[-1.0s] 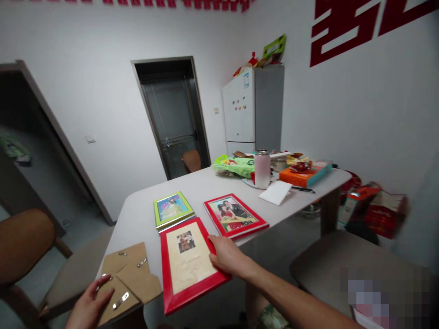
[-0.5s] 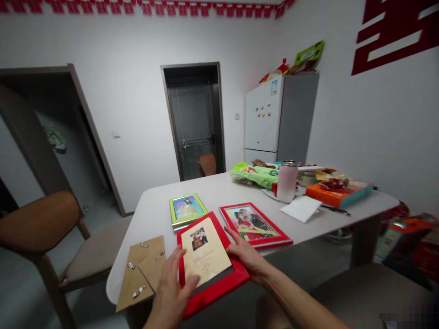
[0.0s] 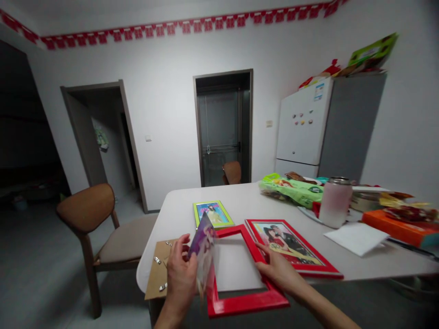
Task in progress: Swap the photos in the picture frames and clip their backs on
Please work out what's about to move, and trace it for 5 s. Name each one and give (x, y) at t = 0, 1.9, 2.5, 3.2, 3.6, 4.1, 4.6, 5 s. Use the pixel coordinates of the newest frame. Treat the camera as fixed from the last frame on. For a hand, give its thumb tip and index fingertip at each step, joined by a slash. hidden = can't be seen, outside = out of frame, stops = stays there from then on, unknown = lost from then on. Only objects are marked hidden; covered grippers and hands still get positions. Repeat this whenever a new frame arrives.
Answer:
red picture frame: (239, 270) (236, 277) (242, 281) (233, 274) stops
brown backing board with clips: (162, 268) (162, 268) (162, 268) (162, 268) (162, 268) (172, 268) (175, 261) (230, 269)
purple photo with cream insert: (203, 251) (241, 252) (241, 266) (234, 270) (229, 271) (226, 273) (235, 268) hidden
left hand: (194, 253)/(191, 237) (230, 292)/(221, 261) (225, 295)/(216, 269) (226, 303)/(217, 278) (227, 304)/(219, 282) (159, 297)/(161, 275) (171, 291)/(170, 273) (234, 310)/(231, 285)
right hand: (258, 262)/(254, 243) (243, 254)/(235, 243) (248, 263)/(236, 251) (244, 258)/(241, 249) (237, 256)/(244, 254) (227, 255)/(228, 244) (189, 278)/(185, 256) (258, 288)/(245, 266)

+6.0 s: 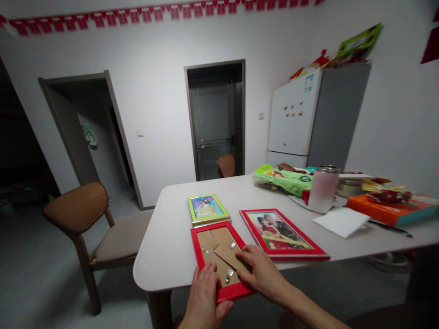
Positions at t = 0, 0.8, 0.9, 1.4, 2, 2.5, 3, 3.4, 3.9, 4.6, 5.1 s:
red picture frame: (222, 259) (225, 261) (225, 262) (223, 260) (222, 261) (224, 260) (222, 260) (223, 261) (221, 261) (221, 264) (233, 233)
left hand: (228, 306)/(224, 290) (225, 318)/(224, 289) (228, 318)/(225, 288) (224, 316)/(220, 283) (226, 317)/(222, 282) (232, 308)/(223, 279) (229, 307)/(221, 276) (232, 310)/(221, 275) (229, 311)/(220, 274) (223, 295)/(222, 277) (234, 262)/(225, 236)
right hand: (241, 268)/(234, 256) (243, 270)/(234, 260) (242, 268)/(233, 258) (242, 271)/(237, 269) (236, 265)/(234, 265) (242, 250)/(238, 253) (234, 288)/(227, 289) (229, 278)/(221, 274) (209, 258)/(205, 262) (212, 230)/(215, 234) (242, 247)/(229, 254)

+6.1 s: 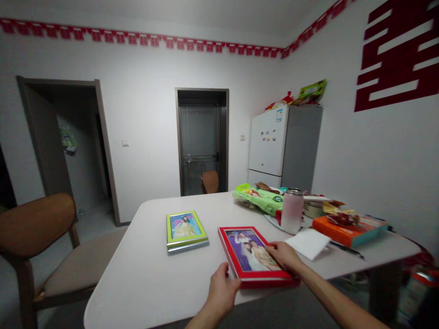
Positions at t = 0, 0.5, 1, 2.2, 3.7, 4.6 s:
green picture frame: (185, 228) (185, 228) (192, 259) (197, 288) (195, 293) (197, 296)
brown backing board with stand: hidden hidden hidden (194, 285) (189, 293) (189, 300)
blue photo with cream insert: (185, 227) (185, 226) (192, 256) hidden hidden hidden
left hand: (238, 281)/(232, 264) (193, 273)/(191, 259) (191, 285)/(198, 269) (171, 308)/(166, 285) (170, 316)/(169, 285) (171, 316)/(169, 285)
right hand: (268, 245)/(266, 247) (189, 248)/(185, 237) (206, 296)/(195, 280) (191, 328)/(171, 312) (178, 283)/(178, 287) (193, 283)/(184, 268)

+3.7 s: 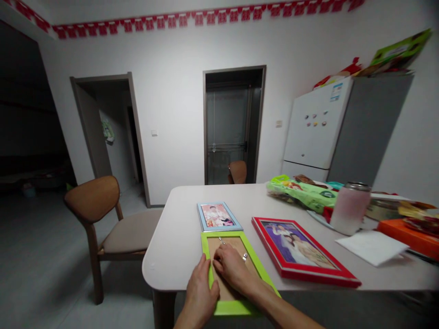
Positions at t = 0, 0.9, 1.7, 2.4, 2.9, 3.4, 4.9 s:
green picture frame: (235, 271) (237, 274) (234, 274) (237, 273) (235, 274) (240, 264) (236, 274)
brown backing board with stand: (233, 269) (236, 274) (235, 271) (192, 258) (180, 267) (174, 268) (174, 268)
blue photo with cream insert: hidden hidden hidden (237, 271) (234, 271) (234, 257) (198, 268)
left hand: (212, 284)/(208, 260) (213, 284)/(208, 259) (214, 283)/(207, 259) (178, 248)/(179, 249) (162, 264)/(160, 250) (260, 295)/(254, 260) (199, 309)/(207, 271)
right hand: (217, 259)/(217, 263) (233, 261)/(222, 247) (244, 276)/(235, 259) (242, 258)/(239, 248) (265, 279)/(261, 256) (255, 260)/(245, 248) (214, 265)/(205, 260)

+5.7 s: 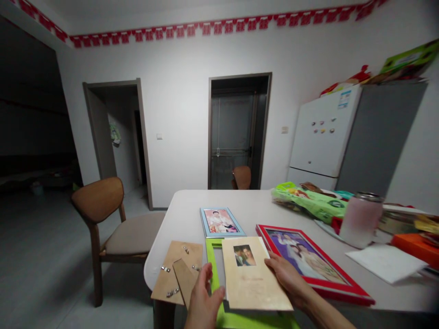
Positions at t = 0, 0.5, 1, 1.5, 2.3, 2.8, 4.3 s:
green picture frame: (243, 288) (243, 288) (243, 288) (243, 288) (243, 274) (241, 271) (237, 275)
brown backing board with stand: (178, 272) (178, 272) (178, 272) (183, 268) (242, 271) (240, 269) (234, 274)
blue photo with cream insert: (252, 272) (240, 275) (236, 278) (239, 274) hidden hidden hidden
left hand: (221, 286)/(212, 263) (229, 322)/(228, 286) (207, 327)/(216, 286) (170, 300)/(175, 272) (245, 317)/(236, 287) outside/(238, 294) outside/(236, 303)
right hand: (264, 260)/(251, 254) (252, 259)/(247, 258) (238, 264)/(235, 258) (195, 299)/(187, 270) (261, 294)/(251, 280) (255, 268)/(253, 270) (228, 248)/(226, 250)

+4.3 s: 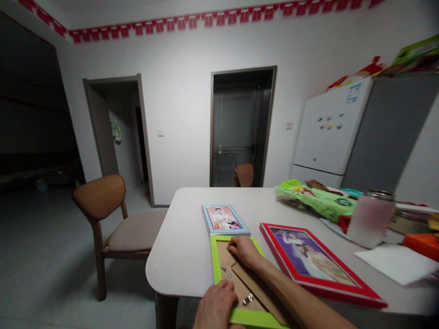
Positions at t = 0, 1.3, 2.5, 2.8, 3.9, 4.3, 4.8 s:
green picture frame: (241, 277) (243, 278) (282, 255) (311, 240) (314, 251) stops
brown backing board with stand: (239, 276) (240, 271) (275, 242) hidden hidden hidden hidden
blue photo with cream insert: hidden hidden hidden (308, 236) (313, 248) stops
light blue picture frame: (224, 219) (224, 219) (224, 219) (224, 219) (225, 218) (236, 260) (234, 237)
left hand: outside/(239, 304) outside/(232, 288) (290, 295)/(273, 268) (309, 258)/(292, 237) (232, 260)/(229, 245) (249, 304)/(254, 277) (253, 251)/(238, 234)
right hand: (230, 247)/(229, 249) (231, 276)/(226, 279) (275, 273)/(257, 267) (330, 246)/(318, 239) (229, 238)/(224, 229) (281, 305)/(259, 287) (251, 287)/(254, 253)

